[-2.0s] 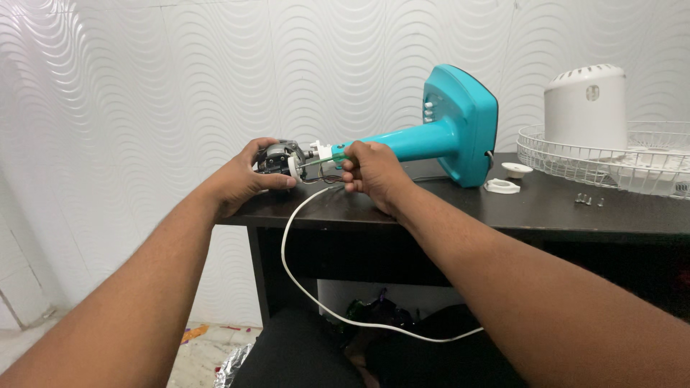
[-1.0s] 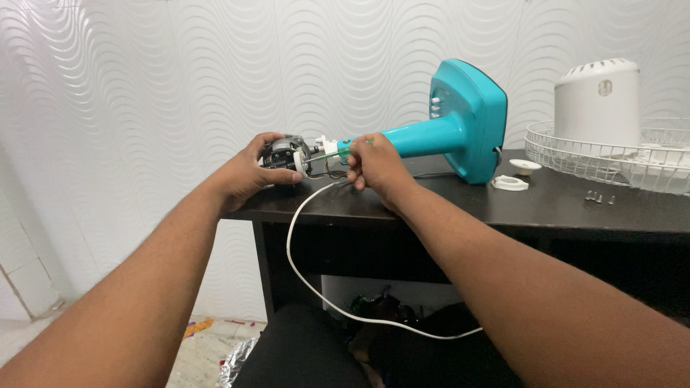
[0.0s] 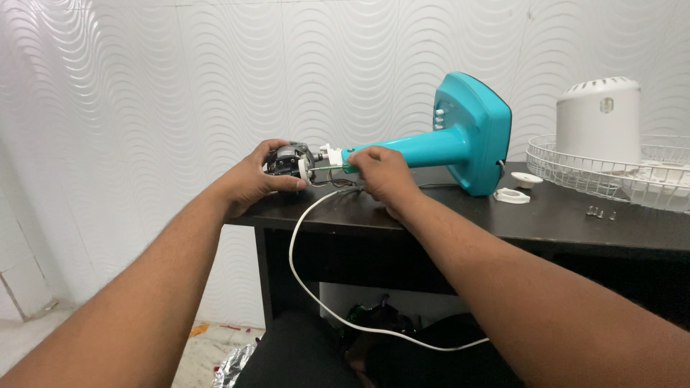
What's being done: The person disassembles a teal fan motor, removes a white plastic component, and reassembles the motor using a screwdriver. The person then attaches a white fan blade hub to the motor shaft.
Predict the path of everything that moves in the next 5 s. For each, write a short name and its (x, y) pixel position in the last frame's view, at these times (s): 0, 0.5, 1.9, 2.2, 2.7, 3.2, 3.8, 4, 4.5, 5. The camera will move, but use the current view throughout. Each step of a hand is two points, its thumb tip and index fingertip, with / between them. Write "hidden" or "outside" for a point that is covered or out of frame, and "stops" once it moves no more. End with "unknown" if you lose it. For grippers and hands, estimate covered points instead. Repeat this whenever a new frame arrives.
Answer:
teal fan body with exposed motor: (425, 149) (425, 149) (425, 149) (425, 149) (425, 149) (425, 149) (426, 149) (424, 145) (415, 145) (394, 141)
green-handled screwdriver: (347, 166) (347, 164) (344, 171) (342, 168) (342, 159) (339, 160) (344, 163) (342, 168) (335, 174) (324, 166)
left hand: (305, 188)/(285, 145) (305, 189)/(286, 146) (308, 194)/(296, 150) (307, 193)/(294, 149) (308, 190)/(292, 146) (308, 187)/(291, 143) (311, 191)/(298, 143) (313, 193)/(299, 145) (314, 190)/(301, 142) (325, 185)/(294, 140)
right hand: (350, 158)/(351, 163) (349, 150)/(359, 170) (344, 157)/(352, 179) (346, 165)/(352, 169) (340, 155)/(345, 154) (341, 152)/(340, 159) (344, 170)/(348, 166) (343, 176)/(343, 165) (343, 172)/(347, 185) (326, 163)/(330, 164)

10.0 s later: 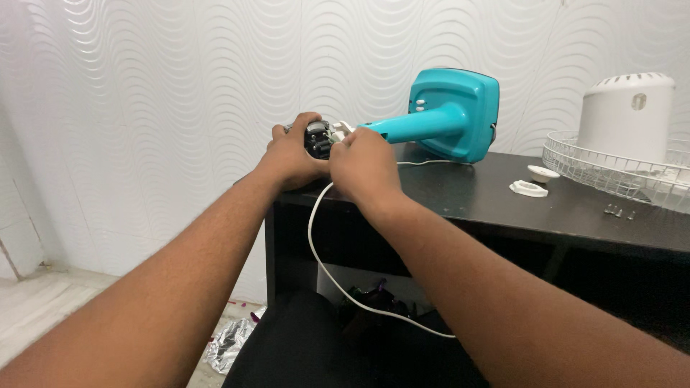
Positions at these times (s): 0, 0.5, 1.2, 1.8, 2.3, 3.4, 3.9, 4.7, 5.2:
green-handled screwdriver: (332, 140) (341, 144) hidden hidden hidden hidden hidden (346, 154) (346, 151)
right hand: (341, 145)/(345, 149) (349, 143)/(333, 149) (336, 153)/(340, 157) (318, 167)/(325, 178) (335, 153)/(324, 150) (324, 139)/(335, 144) (333, 132)/(340, 142) (331, 143)/(337, 145) (337, 143)/(338, 153)

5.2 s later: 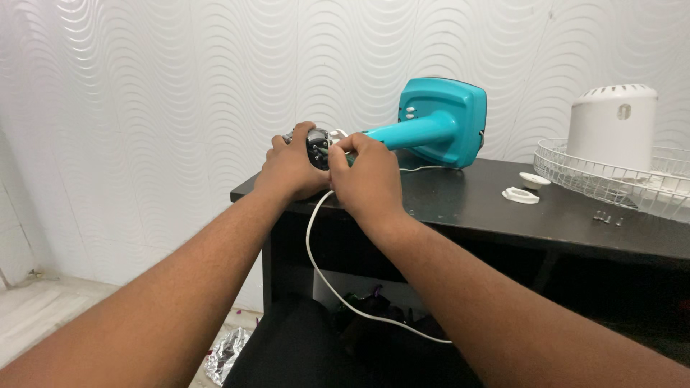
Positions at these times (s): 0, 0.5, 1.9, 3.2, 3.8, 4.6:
green-handled screwdriver: (344, 156) hidden hidden hidden outside (651, 265)
small metal screw: hidden hidden hidden hidden (685, 200) (630, 177)
right hand: (335, 149)/(336, 158) (331, 145)/(327, 155) (607, 222)/(607, 215) (595, 221)/(593, 214) outside (648, 189)/(636, 184)

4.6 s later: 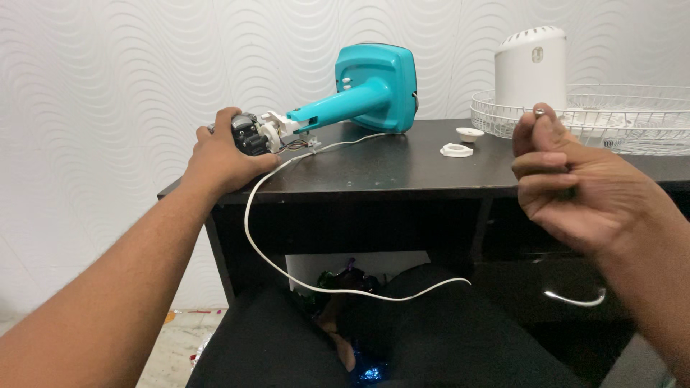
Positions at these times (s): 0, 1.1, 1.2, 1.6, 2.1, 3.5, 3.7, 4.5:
green-handled screwdriver: (563, 190) hidden hidden (574, 145) (570, 145) (302, 109) (279, 98) (285, 101)
small metal screw: (538, 112) (496, 157) stops
small metal screw: (540, 161) (540, 161) (540, 161) (540, 161) (546, 152) (264, 115) (251, 119) hidden
right hand: (552, 121)/(545, 118) (500, 163)/(503, 158) (512, 158)/(518, 154) (561, 161)/(571, 154) (551, 157)/(560, 154) (268, 115)/(272, 115) (256, 119)/(261, 117) (260, 120)/(263, 124)

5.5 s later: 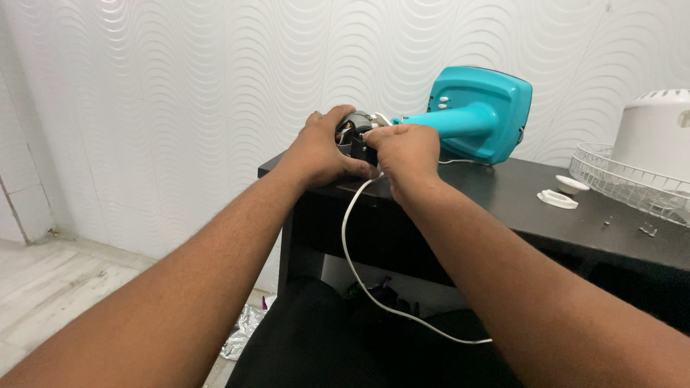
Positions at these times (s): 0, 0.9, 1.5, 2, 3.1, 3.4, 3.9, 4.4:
teal fan body with exposed motor: (440, 123) (458, 127) (456, 126) stops
green-handled screwdriver: hidden (544, 176) hidden hidden (397, 144) (400, 144) (397, 143) (376, 137)
left hand: (373, 182)/(349, 110) (381, 155)/(350, 120) (376, 153)/(347, 121) (379, 162)/(349, 118) stops
right hand: (367, 132)/(368, 137) (518, 190)/(517, 188) (603, 228)/(602, 225) (553, 173)/(563, 170) (386, 140)/(390, 138) (388, 142)/(392, 138) (386, 140)/(389, 138) (389, 131)/(399, 135)

